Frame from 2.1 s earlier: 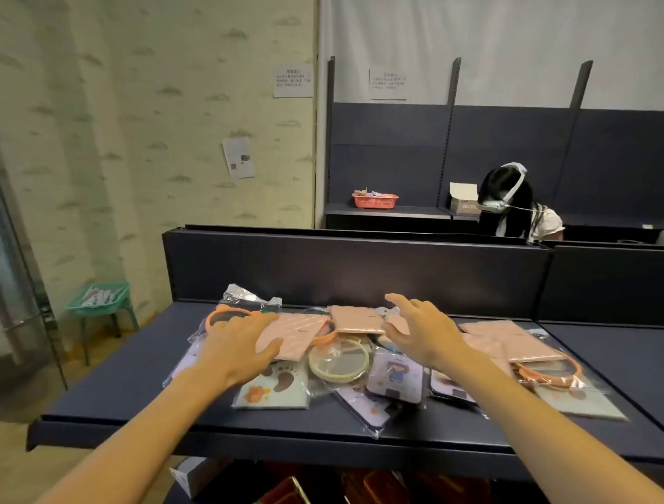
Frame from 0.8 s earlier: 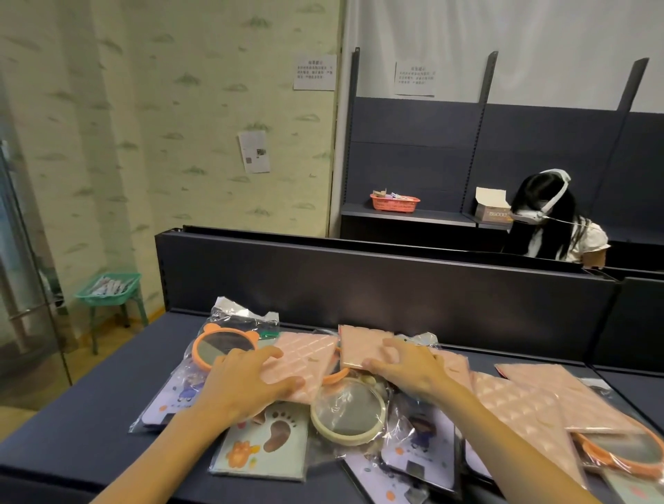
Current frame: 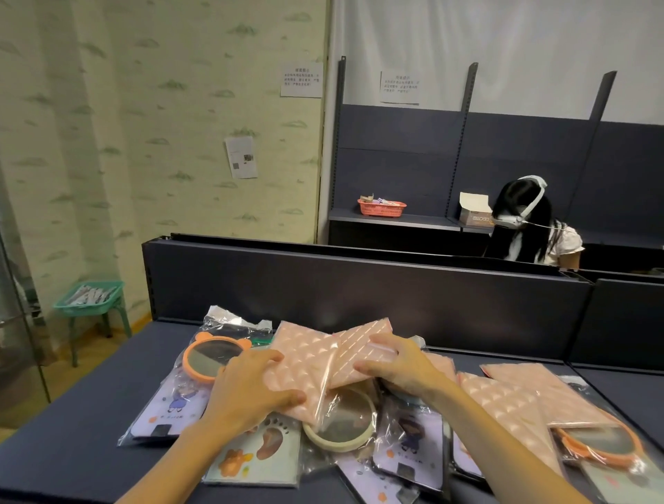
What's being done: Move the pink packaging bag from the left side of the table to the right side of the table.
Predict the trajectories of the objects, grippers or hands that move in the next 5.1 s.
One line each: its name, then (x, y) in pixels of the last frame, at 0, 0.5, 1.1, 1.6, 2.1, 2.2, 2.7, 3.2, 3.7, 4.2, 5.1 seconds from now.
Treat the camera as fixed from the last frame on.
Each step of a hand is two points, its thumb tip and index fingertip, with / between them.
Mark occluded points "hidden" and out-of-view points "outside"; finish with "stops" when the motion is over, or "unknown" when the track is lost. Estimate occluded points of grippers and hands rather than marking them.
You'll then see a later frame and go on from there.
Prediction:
pink quilted packaging bag: (299, 369) (303, 372) (439, 385) outside outside outside outside outside outside outside outside
pink quilted packaging bag: (361, 351) (387, 365) (568, 415) outside outside outside outside outside outside outside outside
left hand: (308, 389)/(284, 350) (295, 378)/(297, 348) (430, 410)/(439, 366) outside outside outside outside outside outside outside outside
right hand: (356, 363)/(368, 335) (387, 379)/(398, 346) (581, 435)/(577, 392) outside outside outside outside outside outside outside outside

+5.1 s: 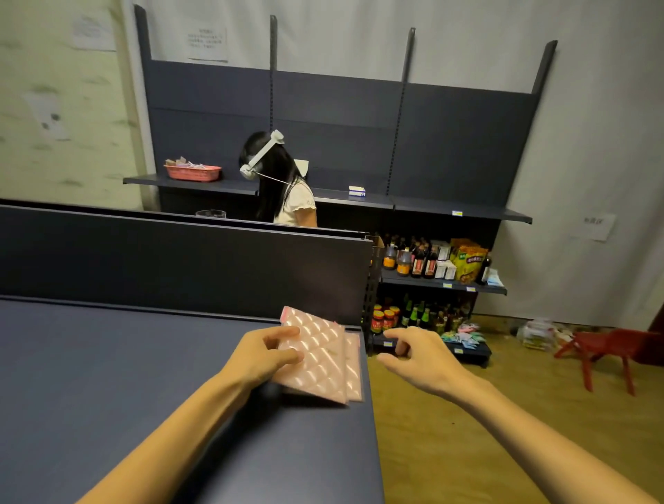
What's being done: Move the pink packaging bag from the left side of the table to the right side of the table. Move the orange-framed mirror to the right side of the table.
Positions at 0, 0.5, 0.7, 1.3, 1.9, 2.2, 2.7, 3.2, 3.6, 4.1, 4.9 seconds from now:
pink quilted packaging bag: (312, 354) (324, 362) (314, 356) stops
left hand: (299, 358)/(299, 332) (312, 356)/(300, 335) (289, 356)/(276, 328) outside/(16, 337) outside outside outside outside outside outside outside
right hand: (375, 349)/(380, 325) (371, 340)/(371, 312) (335, 335)/(333, 304) (71, 349)/(84, 295) outside outside outside outside outside outside outside

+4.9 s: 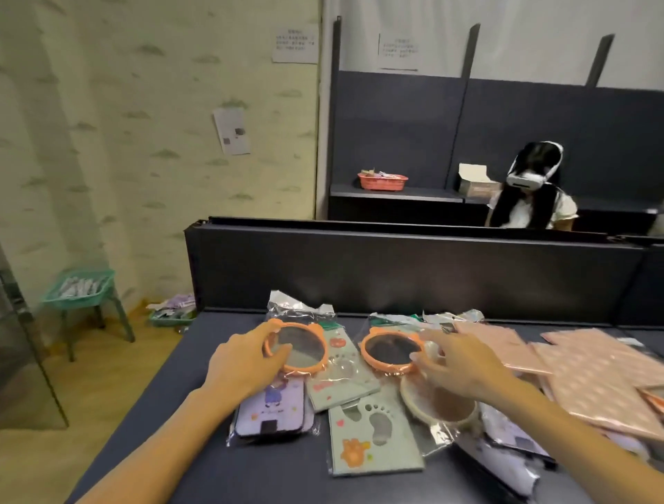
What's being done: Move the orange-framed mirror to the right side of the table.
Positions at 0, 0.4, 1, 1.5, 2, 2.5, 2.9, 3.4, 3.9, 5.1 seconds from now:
orange-framed round mirror: (298, 348) (304, 339) (310, 338) (312, 325) (387, 337) (586, 390) outside outside outside outside
orange-framed round mirror: (393, 350) (388, 347) (383, 346) (394, 335) (488, 350) outside outside outside outside outside
left hand: (289, 341)/(286, 319) (296, 337)/(293, 313) (309, 341)/(304, 314) (307, 324)/(307, 294) (379, 338)/(380, 302) (573, 389)/(559, 343) outside outside outside outside
right hand: (412, 351)/(414, 337) (394, 348)/(405, 330) (384, 353)/(398, 333) (394, 341)/(395, 314) (492, 357)/(498, 321) outside outside outside outside outside

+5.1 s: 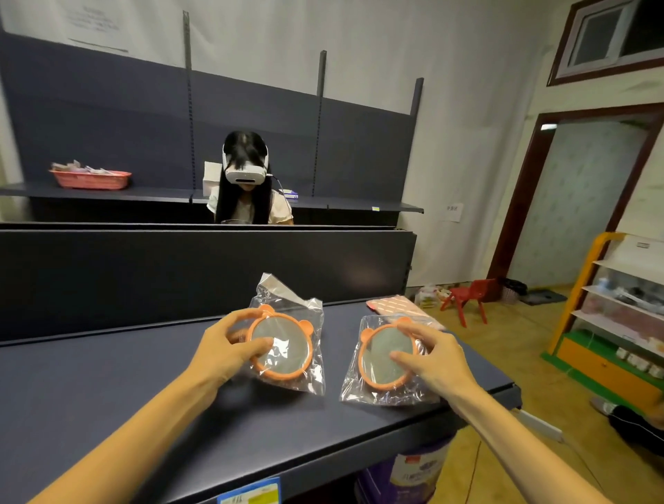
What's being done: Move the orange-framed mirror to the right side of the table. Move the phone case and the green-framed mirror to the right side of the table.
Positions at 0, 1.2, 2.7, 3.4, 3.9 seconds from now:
orange-framed round mirror: (280, 346) (343, 328) (361, 322) stops
orange-framed round mirror: (388, 355) (380, 323) hidden hidden hidden
left hand: (275, 342)/(266, 312) (355, 325)/(342, 303) (254, 378)/(214, 349) outside unknown
right hand: (391, 356)/(394, 325) (391, 307)/(383, 293) (280, 341)/(264, 304) outside outside

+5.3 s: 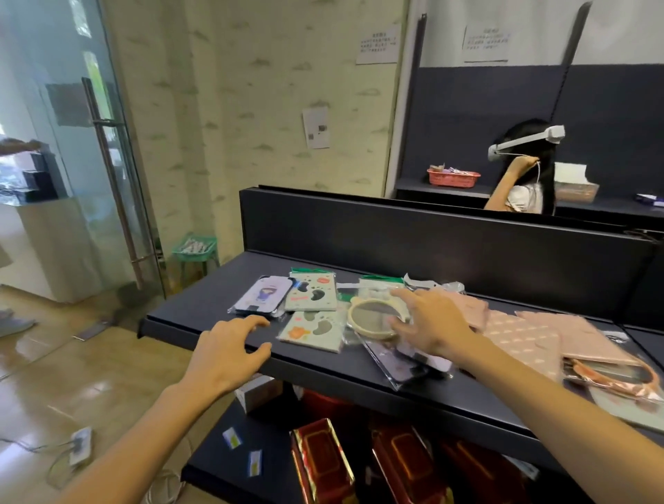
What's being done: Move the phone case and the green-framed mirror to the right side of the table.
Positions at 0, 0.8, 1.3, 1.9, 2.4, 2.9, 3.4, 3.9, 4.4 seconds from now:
purple cartoon phone case: (264, 294) (264, 294) (271, 294) (272, 291) (279, 291) (340, 322) (482, 358) (635, 354) outside
pale green-framed round mirror: (376, 317) (376, 317) (371, 320) (358, 325) (350, 334) (466, 367) (647, 430) outside outside
left hand: (271, 341)/(269, 319) (267, 296)/(263, 283) (264, 306)/(266, 285) (267, 295)/(270, 279) (272, 296)/(275, 279) (334, 333)/(336, 307) (481, 368)/(481, 333) (646, 370)/(629, 343) outside
right hand: (388, 316)/(389, 292) (374, 305)/(387, 289) (357, 319)/(380, 308) (333, 320)/(362, 309) (335, 322)/(362, 306) (457, 369)/(489, 329) outside outside outside

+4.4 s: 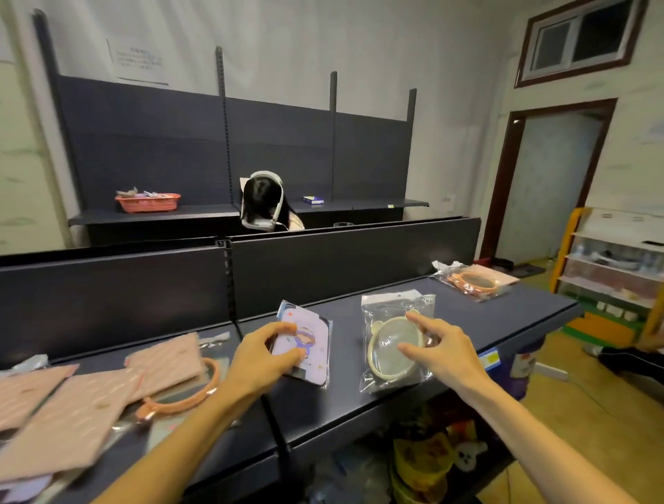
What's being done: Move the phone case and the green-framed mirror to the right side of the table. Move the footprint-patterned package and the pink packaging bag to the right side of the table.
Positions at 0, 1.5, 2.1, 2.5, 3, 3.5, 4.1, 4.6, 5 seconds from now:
purple cartoon phone case: (303, 343) (440, 285) (451, 286) (447, 290) (446, 291) (446, 291) hidden hidden hidden
pale green-framed round mirror: (396, 348) (469, 278) (453, 282) (452, 286) (454, 278) (454, 278) hidden hidden hidden
left hand: (305, 354)/(301, 332) (444, 291)/(436, 279) (455, 288)/(447, 282) (449, 289)/(434, 283) (462, 294)/(433, 288) (428, 334)/(383, 321) (283, 445)/(222, 415) (29, 496)/outside outside
right hand: (400, 343)/(406, 310) (494, 266)/(488, 251) (487, 268)/(476, 253) (490, 271)/(479, 257) (470, 272)/(455, 257) (426, 306)/(399, 287) (298, 370)/(273, 340) (141, 369)/(125, 341) outside

